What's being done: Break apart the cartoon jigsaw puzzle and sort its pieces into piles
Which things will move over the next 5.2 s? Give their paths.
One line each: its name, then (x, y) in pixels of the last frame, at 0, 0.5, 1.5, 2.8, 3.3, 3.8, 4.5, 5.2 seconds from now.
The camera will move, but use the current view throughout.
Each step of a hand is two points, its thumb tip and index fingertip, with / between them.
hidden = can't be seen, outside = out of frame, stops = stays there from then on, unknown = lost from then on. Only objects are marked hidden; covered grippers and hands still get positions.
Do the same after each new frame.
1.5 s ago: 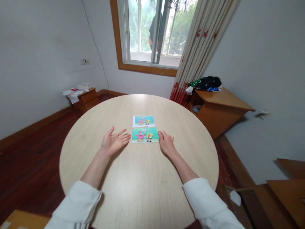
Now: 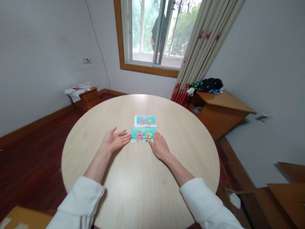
left hand: (119, 128)/(127, 131) (119, 128)/(127, 132) (118, 128)/(126, 130) (121, 128)/(128, 129) (121, 128)/(128, 129) (124, 125)/(129, 128) (131, 135)/(132, 137) (145, 136)/(142, 128)
right hand: (149, 141)/(154, 133) (149, 141)/(154, 133) (149, 141)/(153, 133) (130, 139)/(139, 129) unknown

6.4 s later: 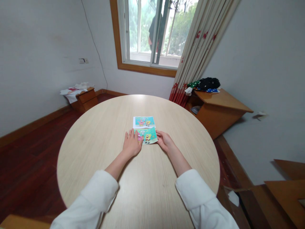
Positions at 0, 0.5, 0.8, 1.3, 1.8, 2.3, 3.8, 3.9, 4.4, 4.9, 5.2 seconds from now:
cartoon jigsaw puzzle: (145, 136) (145, 136) (145, 136) (146, 136) (145, 137) (145, 137) (147, 137) (148, 137) (150, 137) (151, 138) (152, 138)
right hand: (155, 132)/(153, 130) (152, 133)/(150, 130) (152, 130)/(148, 128) (155, 130)/(147, 129) (152, 133)/(145, 130) (149, 133)/(141, 131) (147, 132)/(142, 127) (148, 132)/(143, 127) (150, 133)/(145, 127) (150, 133)/(147, 126) (149, 134)/(148, 128)

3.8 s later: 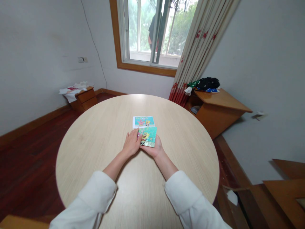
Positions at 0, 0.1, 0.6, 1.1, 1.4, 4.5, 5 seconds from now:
cartoon jigsaw puzzle: (146, 137) (148, 137) (149, 137) (151, 138) (152, 138) hidden (153, 132)
left hand: (141, 134)/(139, 129) (142, 134)/(141, 129) (143, 135)/(144, 129) (147, 136)/(147, 130) (148, 138)/(147, 130) (154, 147)/(156, 149) (137, 130)/(132, 137)
right hand: (147, 132)/(141, 127) (148, 132)/(142, 127) (149, 133)/(145, 127) (150, 133)/(147, 126) (149, 134)/(147, 128) unknown

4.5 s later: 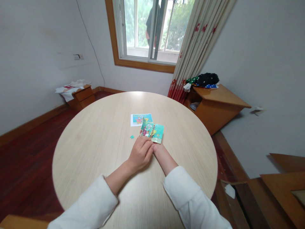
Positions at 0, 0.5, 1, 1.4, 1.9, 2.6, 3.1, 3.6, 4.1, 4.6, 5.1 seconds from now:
cartoon jigsaw puzzle: hidden (151, 130) (149, 118) (144, 117) (144, 116) (145, 110) (141, 109) (141, 101) (142, 94) stops
left hand: (151, 145)/(153, 147) (134, 128)/(129, 135) (131, 113)/(139, 113) (131, 109)/(139, 109) (128, 107)/(133, 106) (151, 111)/(137, 106) (143, 107)/(136, 106) (141, 98)/(136, 103) (137, 91)/(136, 98) (138, 92)/(136, 96) (137, 90)/(134, 93)

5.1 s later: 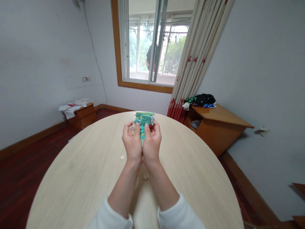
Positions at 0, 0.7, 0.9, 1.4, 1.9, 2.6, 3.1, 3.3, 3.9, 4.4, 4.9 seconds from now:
cartoon jigsaw puzzle: (143, 124) (144, 128) (145, 127) (146, 128) (145, 129) (144, 129) (143, 126) (143, 126) (143, 129) (144, 132) (143, 133)
left hand: (141, 121)/(136, 123) (139, 123)/(136, 123) (140, 124)/(136, 120) (142, 123)/(142, 124) (146, 123)/(144, 125) (144, 123)/(144, 126) (142, 124)/(138, 118) (142, 123)/(139, 119) (139, 123)/(137, 122) (141, 121)/(139, 123) (138, 120)/(136, 127)

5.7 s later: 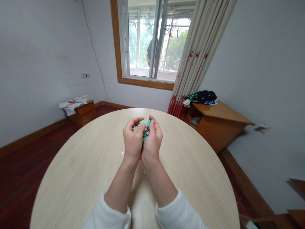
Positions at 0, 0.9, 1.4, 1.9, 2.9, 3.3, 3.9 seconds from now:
cartoon jigsaw puzzle: (144, 129) (143, 129) (144, 132) (143, 131) (143, 133) (142, 136) (141, 136)
left hand: (145, 123)/(144, 120) (147, 120)/(144, 121) (143, 120)/(140, 121) (143, 120)/(140, 121) (141, 118)/(139, 121) (136, 124)/(131, 121) (134, 122)/(135, 125)
right hand: (152, 119)/(148, 116) (144, 123)/(148, 112) (147, 122)/(147, 113) (146, 119)/(145, 118) (149, 121)/(150, 118) (147, 123)/(147, 119) (144, 127)/(148, 117)

